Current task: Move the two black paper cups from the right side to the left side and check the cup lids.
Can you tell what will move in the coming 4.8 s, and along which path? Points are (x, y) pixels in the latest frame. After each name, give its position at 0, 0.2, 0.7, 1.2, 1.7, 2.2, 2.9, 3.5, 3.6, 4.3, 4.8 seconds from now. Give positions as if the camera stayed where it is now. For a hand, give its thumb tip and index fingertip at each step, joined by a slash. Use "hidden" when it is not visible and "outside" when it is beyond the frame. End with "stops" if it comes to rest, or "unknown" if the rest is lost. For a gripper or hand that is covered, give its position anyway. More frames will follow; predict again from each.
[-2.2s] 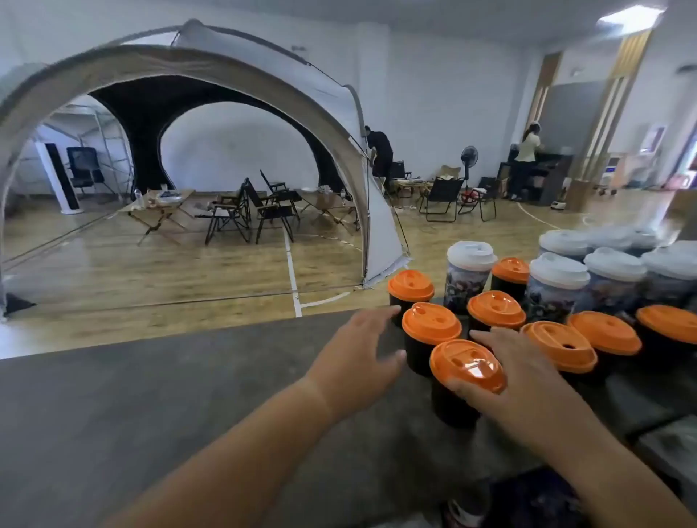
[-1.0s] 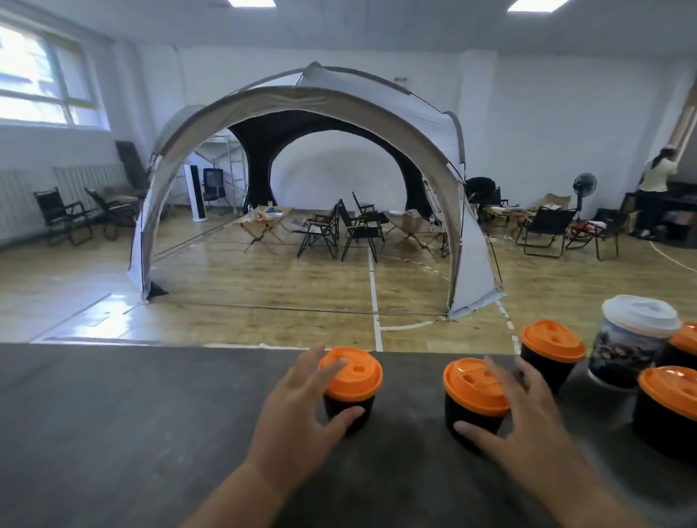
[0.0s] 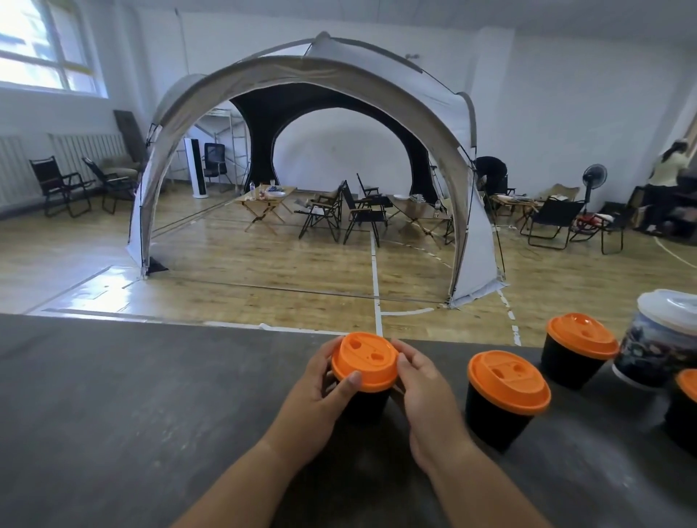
black paper cup with orange lid: (365, 377) (366, 377) (362, 373) (366, 383) (368, 405) (367, 399) (364, 392) (362, 388) (364, 385) stops
left hand: (363, 374)/(348, 334) (365, 370)/(350, 336) (379, 376)/(342, 332) (333, 361)/(324, 337) (335, 357)/(349, 338) (335, 367)/(357, 350) (332, 362)/(347, 339) (338, 363)/(349, 347) (353, 370)/(343, 338) (346, 364)/(354, 347) (350, 366)/(352, 335)
right hand: (398, 355)/(388, 341) (392, 361)/(393, 341) (379, 355)/(383, 333) (385, 357)/(380, 345) (381, 363)/(361, 355) (358, 400)/(365, 341) (373, 372)/(373, 337) (359, 381)/(378, 332) (372, 374)/(388, 329) (347, 400)/(384, 329) (380, 362)/(390, 326)

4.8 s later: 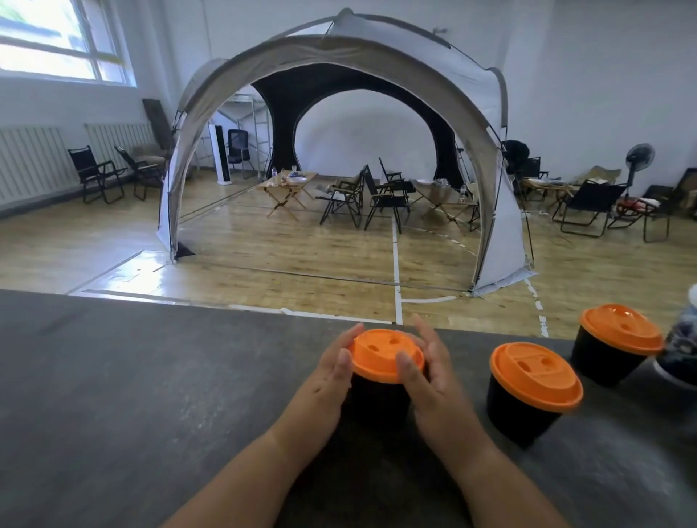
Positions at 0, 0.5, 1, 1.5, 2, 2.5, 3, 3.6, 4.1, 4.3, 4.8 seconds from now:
black paper cup with orange lid: (383, 375) (382, 363) (382, 361) (383, 365) (386, 364) (378, 364) (387, 364) (380, 360) (380, 363) (375, 365) (371, 357)
left hand: (363, 354)/(366, 322) (370, 365)/(355, 322) (372, 366)/(350, 318) (375, 358)/(349, 317) (372, 368)/(349, 318) (373, 370)/(344, 314) (371, 364)/(342, 313) (372, 374)/(346, 317) (378, 363)/(341, 313) (368, 373)/(349, 322) (387, 380)/(351, 319)
right hand: (395, 351)/(408, 314) (401, 338)/(392, 330) (406, 336)/(395, 321) (400, 346)/(402, 321) (411, 336)/(399, 322) (401, 347)/(403, 318) (404, 344)/(410, 320) (395, 341)/(396, 322) (400, 348)/(407, 322) (401, 347)/(398, 326) (406, 341)/(397, 337)

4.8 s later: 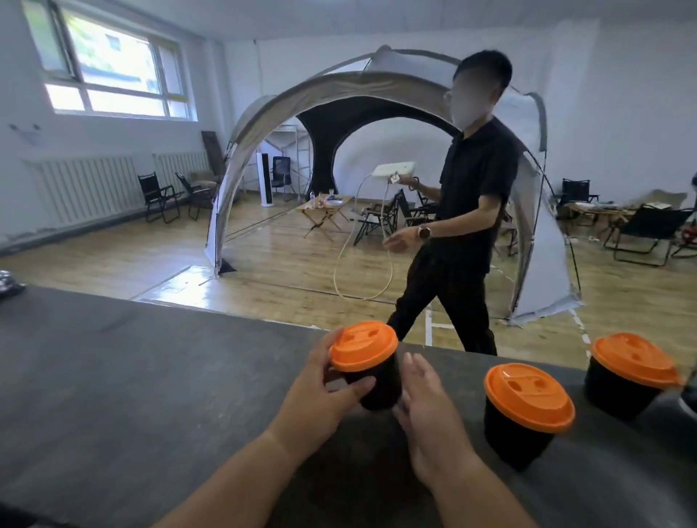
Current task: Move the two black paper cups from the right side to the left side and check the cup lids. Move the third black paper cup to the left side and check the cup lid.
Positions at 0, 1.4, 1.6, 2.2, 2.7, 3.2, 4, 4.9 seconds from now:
black paper cup with orange lid: (368, 365) (107, 311) (31, 279) (10, 285) (10, 285) hidden hidden hidden
black paper cup with orange lid: (525, 415) (525, 415) (525, 415) (525, 415) (525, 415) (523, 413) (456, 406) (451, 407)
left hand: (379, 385)/(353, 329) (107, 327)/(91, 287) (44, 296)/(10, 266) (39, 295)/outside (303, 381)/(308, 358) (536, 407)/(484, 357) (478, 397)/(450, 355) (463, 399)/(436, 351)
right hand: (403, 353)/(400, 351) (130, 322)/(119, 323) (75, 312)/(95, 320) (110, 317)/(125, 322) (328, 411)/(326, 391) (608, 416)/(607, 404) (494, 377)/(478, 373) (471, 388)/(484, 358)

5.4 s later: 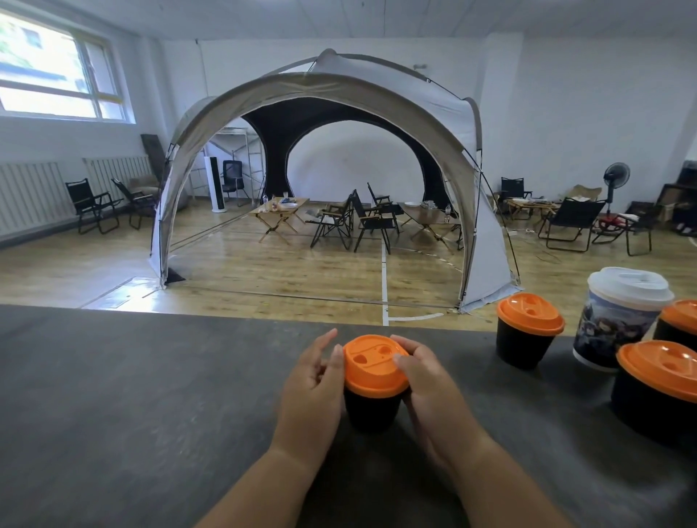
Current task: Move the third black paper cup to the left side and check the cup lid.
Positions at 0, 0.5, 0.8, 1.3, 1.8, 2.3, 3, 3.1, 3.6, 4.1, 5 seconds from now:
black paper cup with orange lid: (375, 382) (368, 391) (371, 392) (367, 382) (369, 386) (369, 382) (386, 371) (388, 366) (388, 367) (389, 366) (387, 357)
left hand: (339, 344)/(338, 325) (341, 337)/(356, 317) (341, 343)/(367, 331) (337, 344)/(353, 320) (339, 346)/(356, 329) (339, 344)/(359, 335) (369, 362)/(363, 330) (368, 365)/(366, 332) (372, 370)/(360, 325) stops
right hand: (388, 358)/(386, 341) (384, 355)/(367, 338) (385, 347)/(374, 335) (377, 356)/(383, 325) (364, 371)/(382, 320) (357, 381)/(380, 323) (408, 335)/(398, 327) (421, 326)/(394, 330) (412, 338)/(400, 322) (393, 350)/(408, 314) (396, 345)/(413, 315)

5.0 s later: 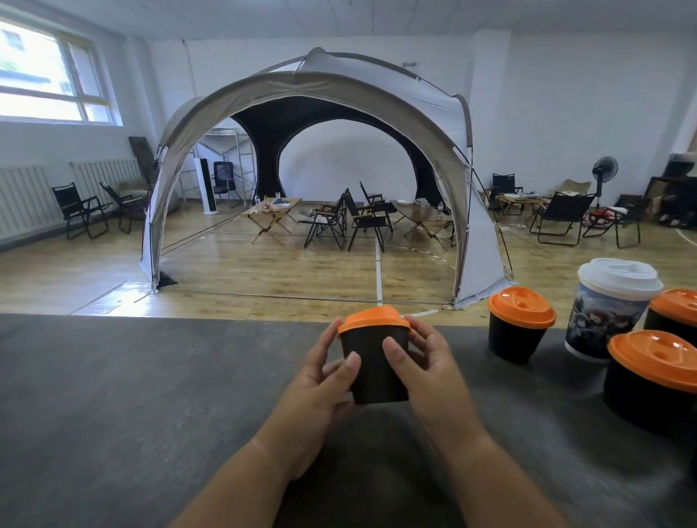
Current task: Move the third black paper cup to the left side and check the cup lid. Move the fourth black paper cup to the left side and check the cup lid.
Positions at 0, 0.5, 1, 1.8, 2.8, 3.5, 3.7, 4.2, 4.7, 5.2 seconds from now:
black paper cup with orange lid: (376, 355) (372, 353) (377, 353) (369, 359) (368, 375) (365, 378) (288, 349) outside outside outside
left hand: (364, 368)/(347, 320) (360, 367)/(346, 325) (360, 371)/(346, 325) (362, 375)/(339, 320) (378, 376)/(354, 326) (353, 344)/(358, 321) (320, 374)/(296, 304) outside outside outside
right hand: (386, 342)/(403, 311) (386, 345)/(394, 317) (397, 336)/(393, 319) (390, 345)/(398, 319) (398, 340)/(384, 321) (365, 356)/(378, 319) (355, 302)/(342, 288) (42, 284)/outside outside outside

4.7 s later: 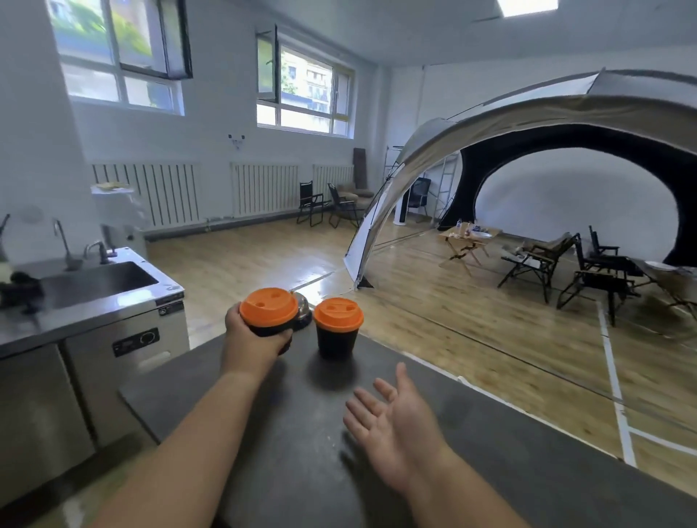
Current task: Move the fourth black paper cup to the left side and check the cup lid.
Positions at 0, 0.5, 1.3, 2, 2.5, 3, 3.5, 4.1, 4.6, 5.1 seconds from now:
left hand: (291, 333)/(248, 305) (339, 352)/(272, 322) unknown
right hand: (394, 360)/(369, 376) (419, 361)/(389, 372) unknown

